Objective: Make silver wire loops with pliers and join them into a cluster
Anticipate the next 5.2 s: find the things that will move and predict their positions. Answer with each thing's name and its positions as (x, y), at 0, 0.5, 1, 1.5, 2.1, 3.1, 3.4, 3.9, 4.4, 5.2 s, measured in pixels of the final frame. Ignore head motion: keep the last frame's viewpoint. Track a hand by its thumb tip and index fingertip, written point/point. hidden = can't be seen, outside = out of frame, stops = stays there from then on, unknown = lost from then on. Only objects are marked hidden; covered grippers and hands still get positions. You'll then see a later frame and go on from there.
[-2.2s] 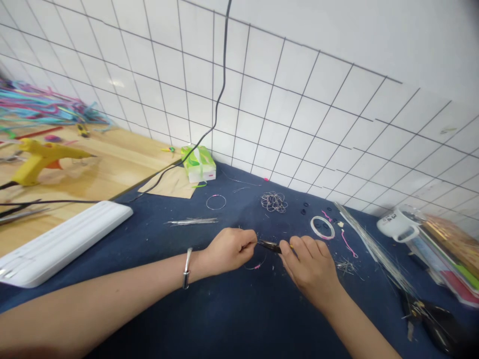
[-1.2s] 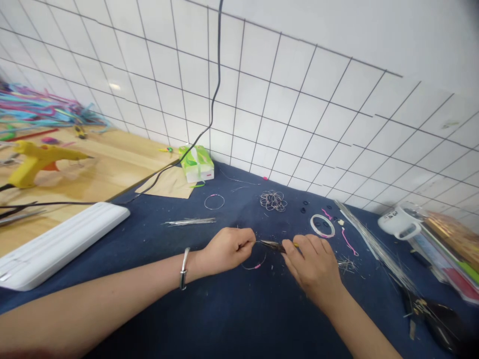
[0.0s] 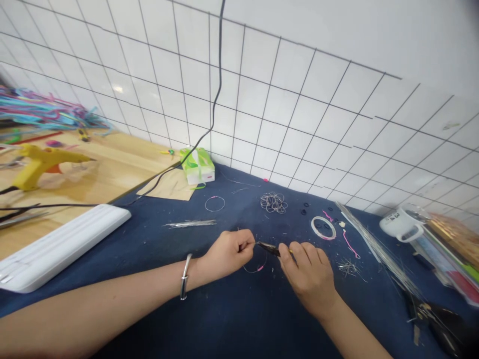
yellow-handled pliers: (275, 251) (276, 251) (276, 250) (276, 250) (281, 254) (285, 258) stops
left hand: (247, 246)/(247, 252) (247, 248)/(248, 255) (248, 246)/(247, 251) (250, 246)/(250, 251) (247, 250)/(250, 257) (254, 258)/(253, 259) (251, 251)/(253, 254) (253, 251)/(258, 252) (253, 252)/(259, 252) (250, 249)/(261, 251)
right hand: (286, 258)/(280, 246) (284, 259)/(281, 247) (286, 258)/(281, 246) (287, 259)/(281, 246) (289, 259)/(285, 250) (287, 261)/(283, 258) (289, 259)/(287, 252) stops

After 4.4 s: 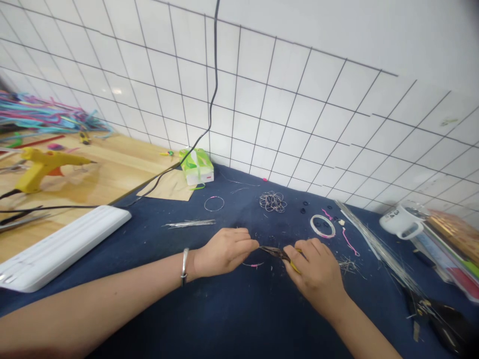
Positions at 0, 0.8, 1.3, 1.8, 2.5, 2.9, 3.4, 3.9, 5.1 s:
yellow-handled pliers: (282, 254) (283, 255) (286, 247) (287, 248) (287, 248) (287, 248) (287, 248) (285, 250) (287, 236)
silver wire loop with pink beads: (252, 256) (252, 258) (253, 252) (258, 272) (257, 286) (260, 287) (263, 275) (248, 243) (242, 235)
left hand: (251, 250)/(257, 250) (248, 247)/(259, 249) (252, 240)/(255, 244) (256, 261)/(262, 262) (255, 267)/(260, 269) (258, 269)/(257, 273) (263, 265)/(262, 272) (243, 231)/(245, 237) (244, 230)/(245, 229)
right hand: (290, 259)/(287, 250) (289, 258)/(287, 252) (288, 252)/(288, 246) (269, 266)/(263, 269) (271, 272)/(270, 279) (273, 270)/(275, 280) (275, 268)/(273, 262) (289, 257)/(288, 242) (288, 243)/(286, 233)

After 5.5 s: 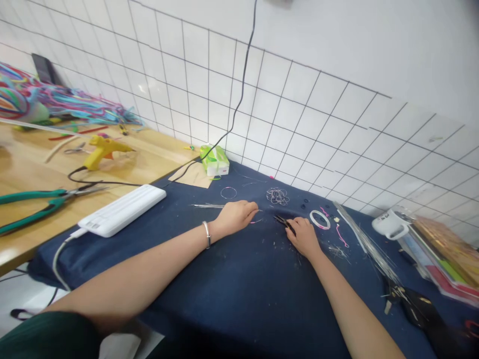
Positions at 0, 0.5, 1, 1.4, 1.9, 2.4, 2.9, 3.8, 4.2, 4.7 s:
yellow-handled pliers: (287, 224) (287, 225) (287, 225) (288, 225) (288, 224) (286, 224) (295, 219) (278, 239) (278, 226) (274, 231)
silver wire loop with pink beads: (254, 216) (255, 216) (253, 222) (258, 219) (249, 210) (252, 214) (261, 221) (265, 243) (267, 229) (262, 232)
left hand: (257, 211)/(256, 211) (256, 212)/(256, 212) (258, 216)/(256, 216) (257, 220)/(257, 219) (250, 208)/(249, 208) (254, 207)/(254, 207) (260, 213)/(263, 217) (266, 236)/(270, 239) (268, 222)/(272, 225) (262, 225)/(267, 227)
right hand: (289, 230)/(289, 222) (289, 230)/(288, 222) (289, 231)/(287, 222) (289, 230)/(287, 222) (289, 228)/(287, 221) (291, 229)/(288, 221) (302, 227)/(296, 223) (274, 241)/(273, 241) (275, 226)/(273, 224) (272, 230)/(270, 231)

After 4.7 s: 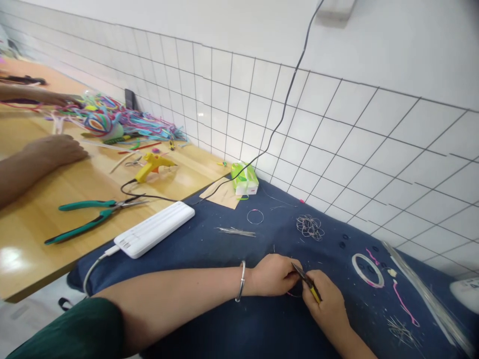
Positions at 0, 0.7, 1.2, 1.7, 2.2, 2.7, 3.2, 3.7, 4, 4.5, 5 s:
yellow-handled pliers: (308, 282) (317, 279) (318, 265) (317, 265) (316, 265) (315, 267) (318, 269) (324, 270) (323, 274) (317, 277) (317, 278)
silver wire loop with pink beads: (296, 286) (299, 278) (298, 256) (301, 256) (304, 258) (303, 259) (304, 261) (304, 254) (302, 247) (304, 253) (300, 252)
left hand: (296, 275)/(302, 280) (301, 266)/(299, 274) (295, 252)/(297, 256) (295, 255)/(298, 259) (299, 260)/(299, 264) (295, 262)/(299, 264) (296, 260)/(302, 264) (296, 256)/(300, 258) (296, 250)/(298, 251) (300, 264)/(304, 266) (301, 267)/(308, 272)
right hand: (308, 285)/(304, 284) (312, 279)/(311, 277) (320, 279)/(321, 260) (329, 280)/(320, 261) (330, 279)/(320, 260) (328, 280)/(321, 262) (330, 280)/(323, 264) (327, 277)/(325, 264) (323, 278)/(318, 279) (317, 282)/(314, 282) (317, 283)/(314, 281)

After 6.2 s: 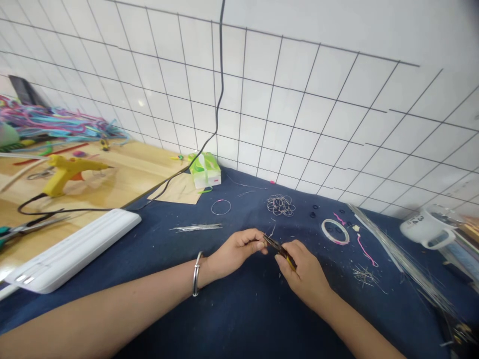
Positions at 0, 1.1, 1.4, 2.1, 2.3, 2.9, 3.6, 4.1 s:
silver wire loop with pink beads: (267, 231) (270, 241) (265, 237) (258, 247) stops
left hand: (265, 243)/(268, 249) (266, 244)/(268, 251) (259, 233)/(262, 239) (257, 236)/(258, 240) (257, 237)/(259, 241) (260, 237)/(262, 243) (258, 239)/(263, 242) (256, 241)/(262, 241)
right hand: (280, 257)/(282, 259) (279, 258)/(280, 261) (281, 257)/(283, 258) (288, 252)/(288, 241) stops

